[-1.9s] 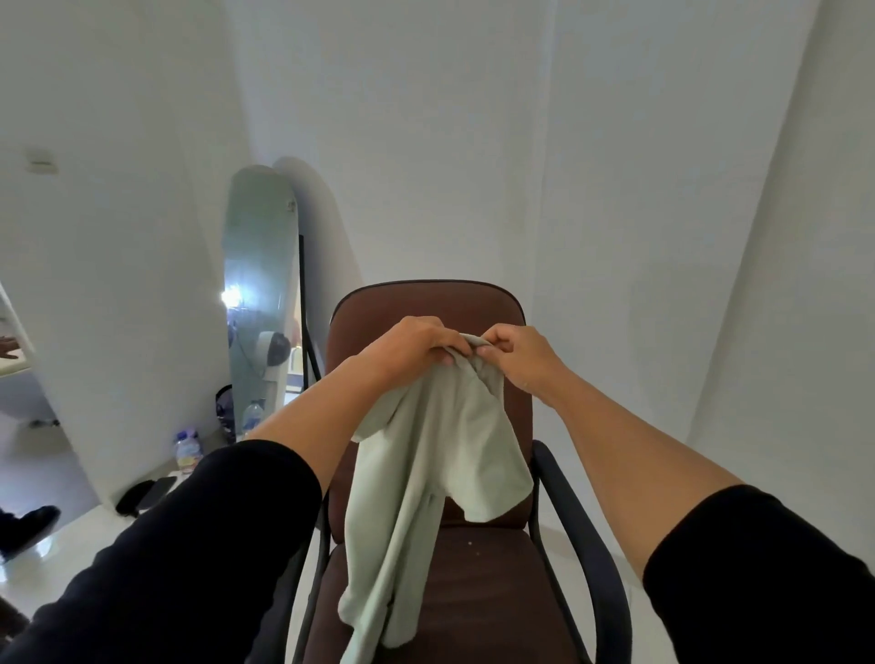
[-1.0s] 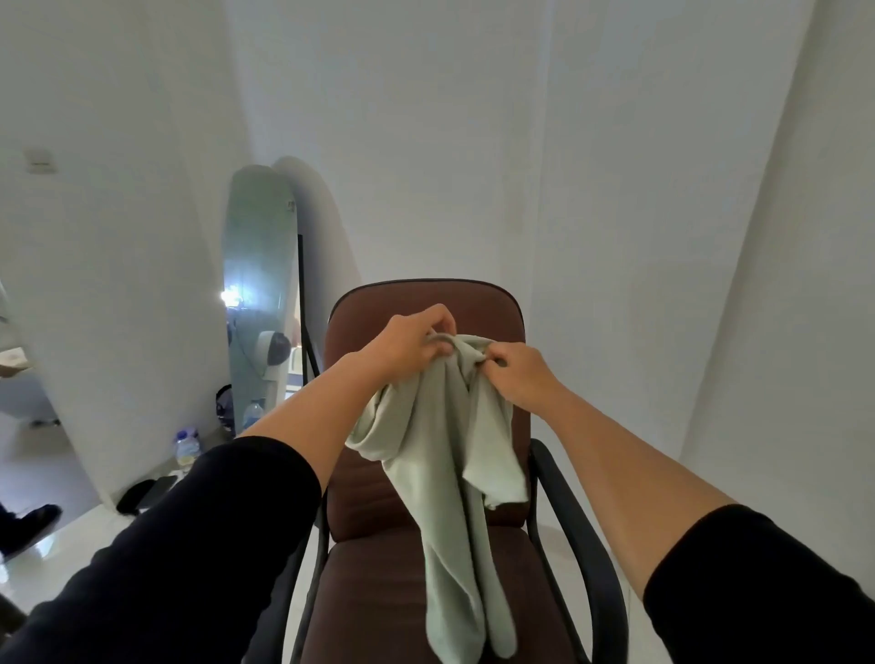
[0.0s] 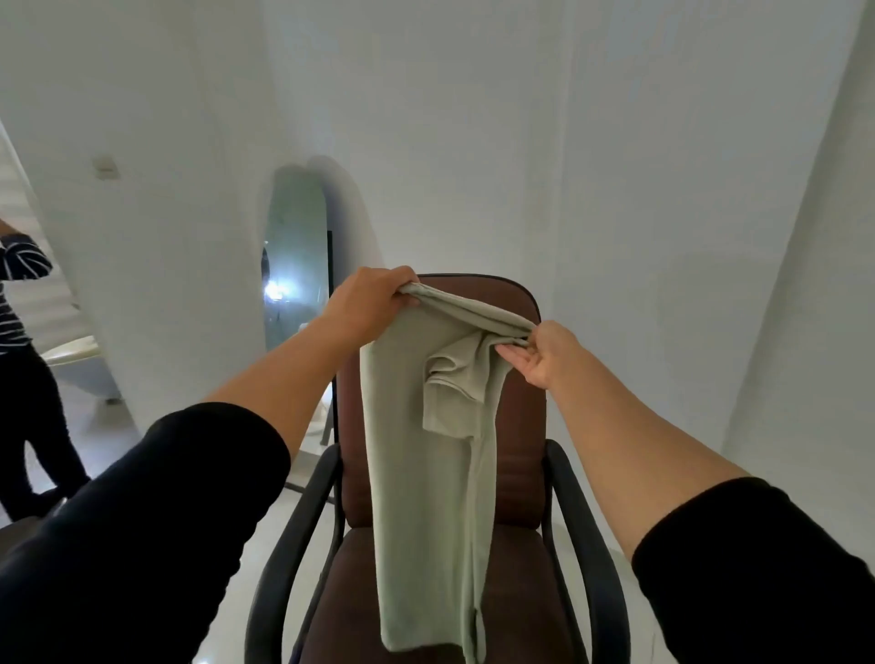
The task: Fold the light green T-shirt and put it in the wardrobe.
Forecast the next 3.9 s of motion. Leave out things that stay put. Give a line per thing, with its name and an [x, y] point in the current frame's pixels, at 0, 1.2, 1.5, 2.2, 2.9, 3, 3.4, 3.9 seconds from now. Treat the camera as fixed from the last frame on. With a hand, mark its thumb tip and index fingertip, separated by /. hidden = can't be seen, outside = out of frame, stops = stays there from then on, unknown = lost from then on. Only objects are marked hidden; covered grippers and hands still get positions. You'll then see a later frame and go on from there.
light green T-shirt: [428, 455] [385, 593] outside [383, 642] [449, 547] [450, 566] [448, 631] [450, 641]
left hand: [414, 293]/[414, 289] [300, 370]/[331, 389] [264, 399]/[302, 420] [304, 413]/[342, 429] [404, 450]/[419, 442] [398, 472]/[419, 464] [402, 635]/[419, 640] [422, 561]/[428, 535]
right hand: [528, 344]/[519, 334] [482, 402]/[484, 372] [497, 451]/[459, 457] [463, 488]/[419, 480] [477, 454]/[466, 450] [478, 473]/[467, 467] [484, 639]/[474, 636] [480, 551]/[479, 530]

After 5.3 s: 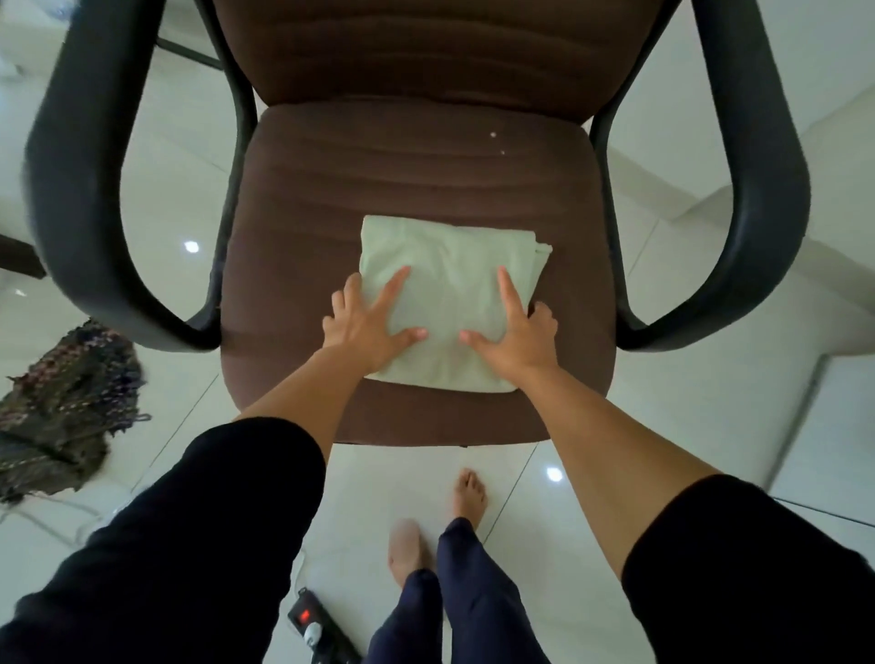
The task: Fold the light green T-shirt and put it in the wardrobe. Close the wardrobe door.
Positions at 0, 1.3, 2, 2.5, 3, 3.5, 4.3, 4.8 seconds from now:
light green T-shirt: [448, 301] outside hidden hidden outside outside stops

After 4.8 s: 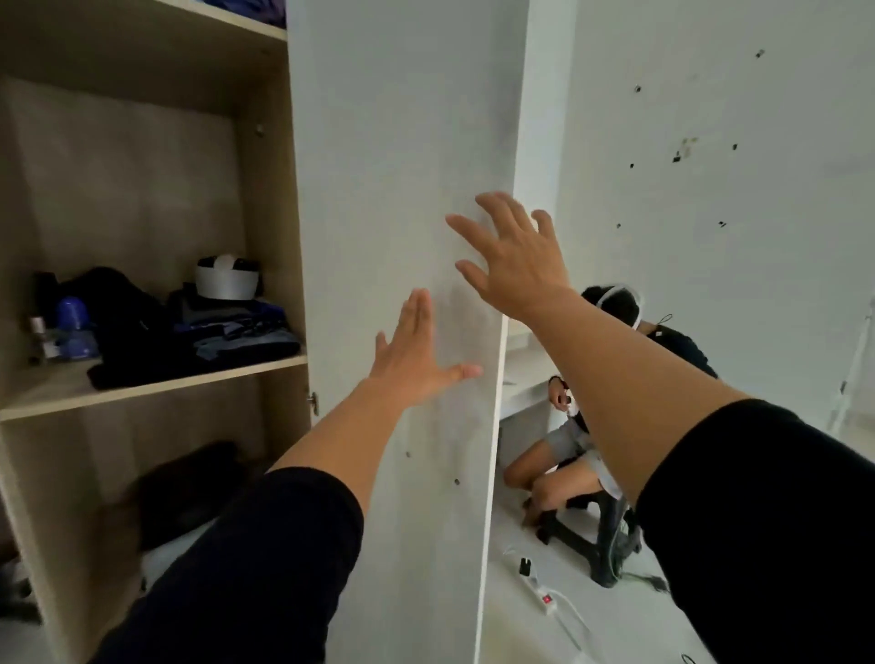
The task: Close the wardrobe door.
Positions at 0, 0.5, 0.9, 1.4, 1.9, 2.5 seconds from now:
white wardrobe door: [403, 329] [425, 311] [374, 344] [184, 392] [188, 339] [208, 312]
left hand: [479, 364]/[420, 287] [518, 340]/[462, 269] [452, 359]/[394, 280] [91, 389]/[16, 305] outside outside
right hand: [463, 259]/[456, 211] [504, 233]/[523, 177] [416, 228]/[434, 165] [94, 266]/[78, 200] [106, 328]/[77, 251] [106, 327]/[84, 261]

